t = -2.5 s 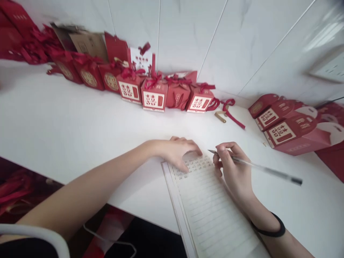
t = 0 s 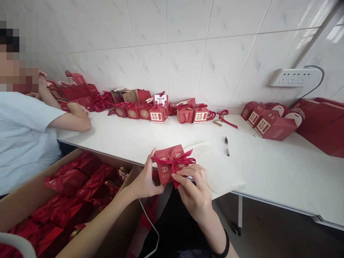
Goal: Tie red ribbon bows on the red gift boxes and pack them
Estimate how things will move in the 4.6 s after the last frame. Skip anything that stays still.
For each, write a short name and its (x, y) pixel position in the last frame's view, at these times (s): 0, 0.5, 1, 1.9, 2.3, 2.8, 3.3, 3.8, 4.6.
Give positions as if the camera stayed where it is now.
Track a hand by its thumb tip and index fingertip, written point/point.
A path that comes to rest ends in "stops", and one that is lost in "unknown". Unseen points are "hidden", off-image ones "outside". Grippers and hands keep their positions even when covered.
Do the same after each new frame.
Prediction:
red double-happiness gift box with ribbon bow: (171, 164) (172, 165) (177, 163) (177, 165) (180, 168) (180, 167) (178, 166) (174, 155) (174, 153)
left hand: (164, 185)/(154, 148) (167, 163)/(165, 145) (172, 163)/(173, 164) (173, 161)/(173, 163) (174, 165)/(174, 164) (175, 163)/(175, 163) (174, 156)/(173, 157) (140, 137)/(139, 141) (166, 146)/(162, 148)
right hand: (179, 177)/(172, 176) (177, 177)/(172, 175) (176, 180)/(170, 182) (173, 190)/(170, 186) (185, 156)/(188, 162) (190, 152)/(192, 163) (244, 126)/(241, 135) (237, 124)/(236, 131) (179, 137)/(180, 139)

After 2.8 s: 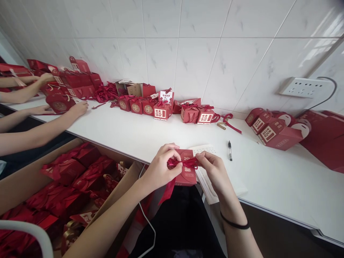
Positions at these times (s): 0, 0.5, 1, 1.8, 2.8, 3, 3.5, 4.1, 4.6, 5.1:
red double-happiness gift box with ribbon bow: (184, 168) (180, 166) (178, 154) (178, 153) (181, 159) (181, 159) (180, 159) (184, 163) stops
left hand: (179, 163)/(180, 163) (179, 156)/(177, 156) (145, 132)/(143, 137) (172, 144)/(167, 146) (167, 146)/(162, 148) (171, 147)/(163, 150) (169, 149)/(159, 153) (173, 144)/(167, 148) (173, 147)/(174, 148) (181, 139)/(177, 143)
right hand: (196, 153)/(196, 164) (254, 132)/(249, 141) (247, 129)/(244, 137) (184, 136)/(185, 139) (191, 150)/(197, 155) (192, 147)/(200, 154) (195, 154)/(202, 158) (182, 140)/(181, 144) (186, 142)/(179, 142) (183, 144)/(179, 145)

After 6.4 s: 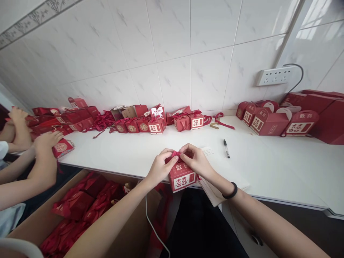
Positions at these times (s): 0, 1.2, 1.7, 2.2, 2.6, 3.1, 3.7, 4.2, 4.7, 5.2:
left hand: (177, 156)/(179, 159) (169, 151)/(176, 154) (170, 158)/(173, 159) (171, 165)/(174, 165) (171, 167)/(174, 167) (173, 168)/(172, 169) (173, 167)/(171, 174) (174, 167)/(171, 172) (171, 165)/(166, 172) (171, 166)/(163, 171)
right hand: (180, 154)/(180, 154) (186, 156)/(184, 161) (191, 158)/(187, 158) (189, 163)/(184, 165) (191, 156)/(199, 166) (185, 159)/(193, 165) (188, 160)/(193, 165) (188, 160)/(194, 167) (190, 159)/(196, 168) (194, 161)/(199, 168)

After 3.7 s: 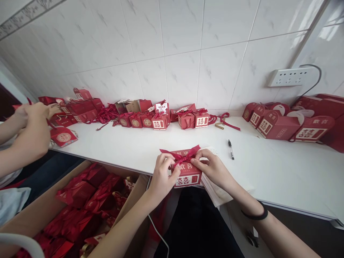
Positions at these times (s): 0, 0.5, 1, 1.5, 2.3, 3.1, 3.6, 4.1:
red double-happiness gift box with ribbon bow: (187, 169) (186, 170) (187, 171) (187, 169) (172, 168) (182, 163) (180, 166) (181, 168)
left hand: (176, 165)/(174, 171) (177, 164)/(174, 170) (174, 162)/(168, 169) (174, 163)/(166, 168) (159, 156)/(163, 153) (172, 151)/(177, 150) (169, 144)/(172, 147) (171, 150)/(165, 159)
right hand: (192, 158)/(196, 164) (192, 159)/(197, 166) (194, 158)/(200, 167) (198, 160)/(203, 167) (173, 192)/(175, 190) (171, 165)/(166, 163) (176, 193)/(170, 188) (191, 144)/(199, 160)

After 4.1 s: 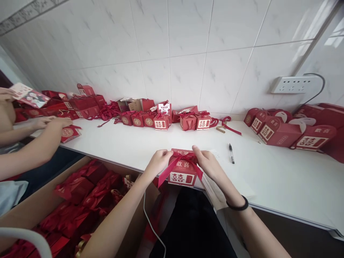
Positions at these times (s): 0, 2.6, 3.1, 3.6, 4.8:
clear pen with black cap: (231, 153) hidden hidden (242, 158) (225, 148)
red double-happiness gift box with ribbon bow: (182, 169) (47, 231) (61, 210) hidden hidden
left hand: (173, 150)/(166, 159) (48, 235)/(36, 221) (51, 215)/(52, 204) (141, 167)/(137, 169) (208, 159)/(215, 152)

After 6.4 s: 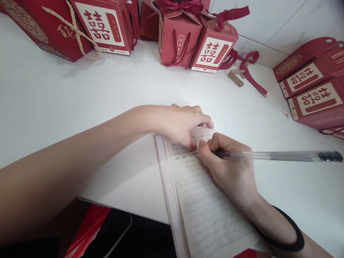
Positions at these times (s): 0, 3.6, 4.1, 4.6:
clear pen with black cap: (269, 156) hidden outside (279, 116)
red double-happiness gift box with ribbon bow and cord handle: (106, 25) (141, 48) (238, 84) (219, 85)
lined notebook: (209, 197) (224, 217) stops
left hand: (194, 148)/(211, 131) (135, 61)/outside (214, 106)/(284, 37) (207, 108)/(240, 42)

